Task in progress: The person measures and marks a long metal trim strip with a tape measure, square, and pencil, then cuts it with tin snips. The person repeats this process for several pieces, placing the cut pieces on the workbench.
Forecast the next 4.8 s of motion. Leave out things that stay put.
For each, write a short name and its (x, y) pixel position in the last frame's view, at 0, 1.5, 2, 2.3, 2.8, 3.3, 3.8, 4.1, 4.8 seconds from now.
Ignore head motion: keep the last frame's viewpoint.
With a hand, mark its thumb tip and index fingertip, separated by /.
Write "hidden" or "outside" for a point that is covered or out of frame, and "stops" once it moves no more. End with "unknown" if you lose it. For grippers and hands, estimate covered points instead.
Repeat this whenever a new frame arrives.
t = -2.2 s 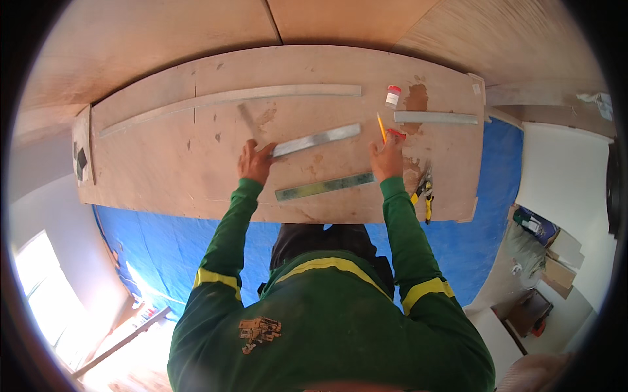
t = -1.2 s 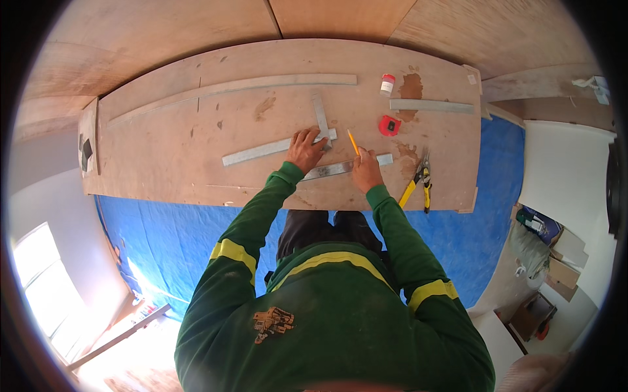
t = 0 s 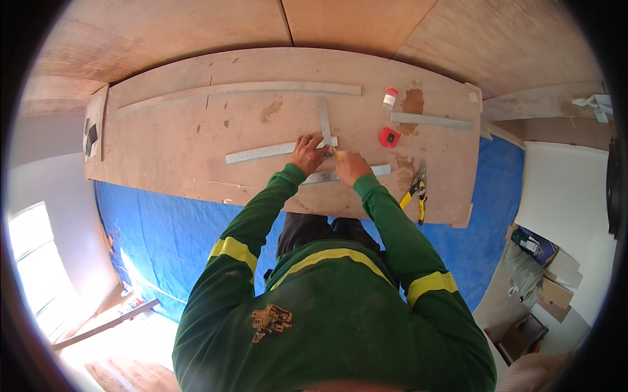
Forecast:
short galvanized metal strip: (282, 149) (320, 140) (301, 152) stops
metal try square: (326, 129) (239, 165) (278, 130) (327, 133) (342, 133) stops
yellow pencil: (337, 154) (336, 131) (307, 153) (363, 164) (377, 171) (356, 154) (356, 150) (355, 148) (355, 166)
left hand: (321, 160)/(328, 147) (247, 167)/(236, 161) (287, 147)/(278, 132) (326, 161)/(329, 150) (339, 161)/(342, 153) stops
right hand: (340, 161)/(337, 151) (314, 132)/(319, 139) (291, 153)/(291, 160) (347, 165)/(343, 172) (375, 176)/(375, 172) (356, 162)/(356, 151) (355, 157)/(356, 149) (357, 157)/(356, 151) (359, 172)/(360, 169)

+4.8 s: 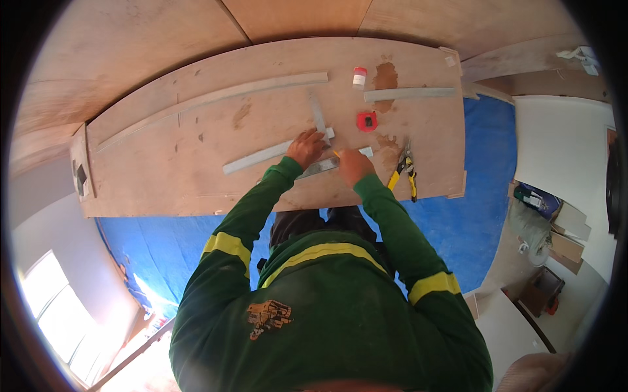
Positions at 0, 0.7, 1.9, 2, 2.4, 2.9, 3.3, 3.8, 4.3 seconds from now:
short galvanized metal strip: (278, 150) (270, 149) (208, 147) stops
short galvanized metal strip: (410, 93) (409, 95) (293, 131) stops
metal try square: (320, 121) (275, 130) (264, 124) (296, 119) (333, 106) stops
yellow pencil: (337, 154) (395, 94) (277, 116) (314, 106) (398, 158) (359, 133) (349, 126) stops
left hand: (319, 152)/(323, 143) (279, 161)/(277, 142) (279, 153)/(271, 142) (303, 150)/(298, 139) (335, 135)/(334, 126) stops
right hand: (341, 159)/(342, 155) (403, 103)/(401, 90) (289, 120)/(288, 116) (315, 113)/(316, 110) (393, 167)/(393, 163) (366, 147)/(363, 136) (353, 139)/(351, 127) (351, 136)/(351, 120) (351, 135)/(347, 124)

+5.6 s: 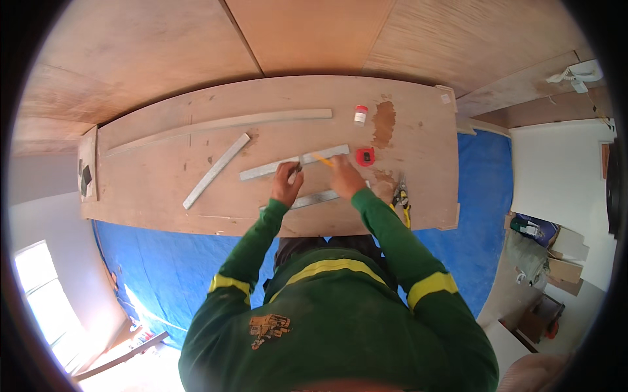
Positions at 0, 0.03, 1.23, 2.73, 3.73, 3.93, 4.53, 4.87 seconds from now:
short galvanized metal strip: (294, 162) (295, 162) (290, 175) (288, 171) (289, 173) (289, 173) (289, 169) (335, 164)
metal try square: (299, 160) (292, 162) (312, 158) (332, 148) (317, 149) (291, 152) stops
yellow pencil: (325, 161) (311, 160) (345, 168) (344, 165) (343, 156) (319, 142) stops
yellow-handled tin snips: (401, 199) (401, 199) (401, 199) (401, 199) (401, 199) (401, 199) (399, 200) (411, 209)
left hand: (301, 175)/(297, 165) (294, 178)/(290, 169) (313, 183)/(317, 172) (326, 176)/(331, 171) (309, 174)/(315, 170) (280, 165)/(286, 159) (322, 171)/(322, 156) (353, 169)/(347, 148)
right hand: (335, 173)/(332, 157) (325, 173)/(322, 158) (336, 167)/(333, 182) (344, 175)/(344, 171) (349, 163)/(349, 158) (336, 147)/(340, 137) (386, 217)/(412, 203) (397, 218)/(399, 216)

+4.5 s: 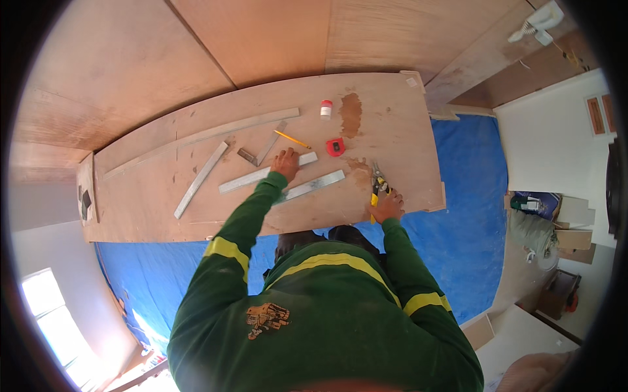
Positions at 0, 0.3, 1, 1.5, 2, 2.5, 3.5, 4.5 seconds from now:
short galvanized metal strip: (269, 171) (303, 155) (300, 201) (281, 205) (285, 198) (285, 193) (284, 153) (265, 73)
yellow-handled tin snips: (378, 186) (392, 194) (372, 219) (356, 210) (361, 208) (356, 201) (359, 169) (344, 206)
left hand: (300, 170)/(298, 155) (321, 157)/(313, 139) (351, 184)/(339, 168) (340, 180)/(326, 169) (349, 181)/(334, 165) (341, 172)/(325, 161) (313, 175)/(324, 160) (246, 53)/(293, 69)
right hand: (369, 207)/(395, 190) (381, 206)/(384, 205) (369, 241)/(376, 216) (357, 229)/(365, 211) (354, 223)/(362, 220) (354, 216)/(364, 214) (351, 186)/(357, 186) (350, 226)/(354, 212)

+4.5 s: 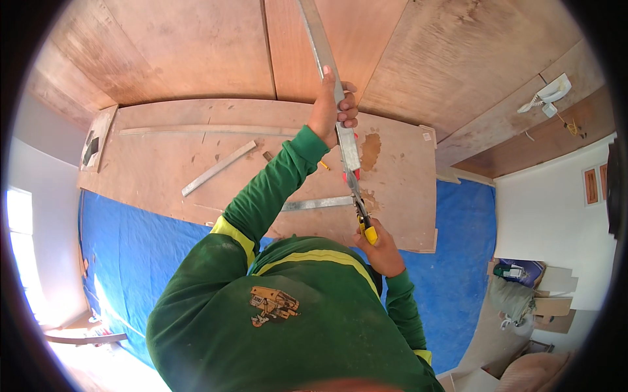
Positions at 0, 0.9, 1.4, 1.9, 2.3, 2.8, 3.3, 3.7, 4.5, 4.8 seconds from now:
short galvanized metal strip: (332, 86) (375, 118) (346, 134) (322, 113) (291, 108) (306, 100) (383, 213) (298, 135) (273, 126) (305, 122)
yellow-handled tin snips: (362, 210) (363, 224) (354, 229) (349, 224) (352, 202) (349, 200) (363, 234) (345, 198) (333, 210) (356, 224)
left hand: (324, 65)/(351, 91) (376, 89)/(390, 123) (347, 122)/(361, 146) (325, 121)/(336, 134) (287, 102)/(308, 114) (305, 99)/(319, 112) (371, 218)/(370, 194) (287, 116)/(309, 126) (272, 115)/(282, 123) (294, 109)/(312, 122)
right hand: (356, 237)/(361, 227) (351, 247)/(354, 240) (349, 247)/(353, 246) (349, 246)/(359, 237) (351, 227)/(365, 209) (351, 224)/(362, 206) (352, 238)/(356, 239) (342, 224)/(347, 210) (339, 232)/(342, 220) (356, 244)/(361, 233)

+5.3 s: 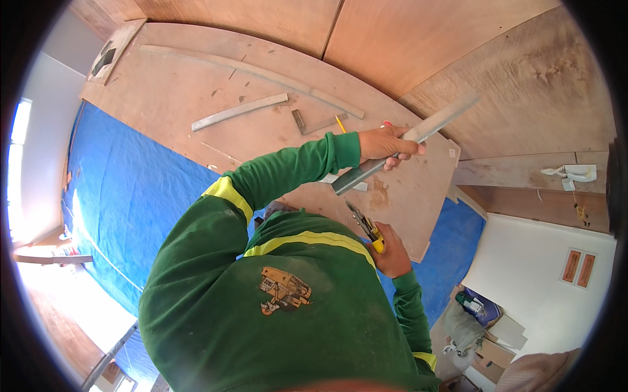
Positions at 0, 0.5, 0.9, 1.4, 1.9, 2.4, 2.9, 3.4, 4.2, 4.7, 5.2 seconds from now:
short galvanized metal strip: (405, 146) (405, 164) (407, 169) (403, 175) (360, 89) (331, 66) (333, 66) (340, 74) (345, 71) (354, 90) (341, 90)
yellow-handled tin snips: (366, 226) (366, 227) (368, 227) (363, 223) (370, 213) (363, 191) (367, 189) (367, 189) (365, 188) (360, 192) (367, 194)
left hand: (424, 152)/(415, 151) (425, 174)/(418, 172) (428, 179)/(421, 177) (421, 187)/(414, 181) (378, 85)/(374, 86) (350, 54)/(339, 59) (358, 58)/(344, 63) (363, 67)/(350, 69) (370, 67)/(355, 68) (373, 83)/(359, 83) (362, 84)/(348, 85)
right hand: (367, 245)/(376, 223) (366, 245)/(373, 228) (364, 242)/(372, 235) (359, 238)/(363, 237) (362, 236)/(372, 218) (352, 218)/(364, 201) (353, 215)/(364, 201) (353, 211)/(363, 206) (353, 209)/(362, 203) (350, 210)/(353, 207) (355, 210)/(363, 211)

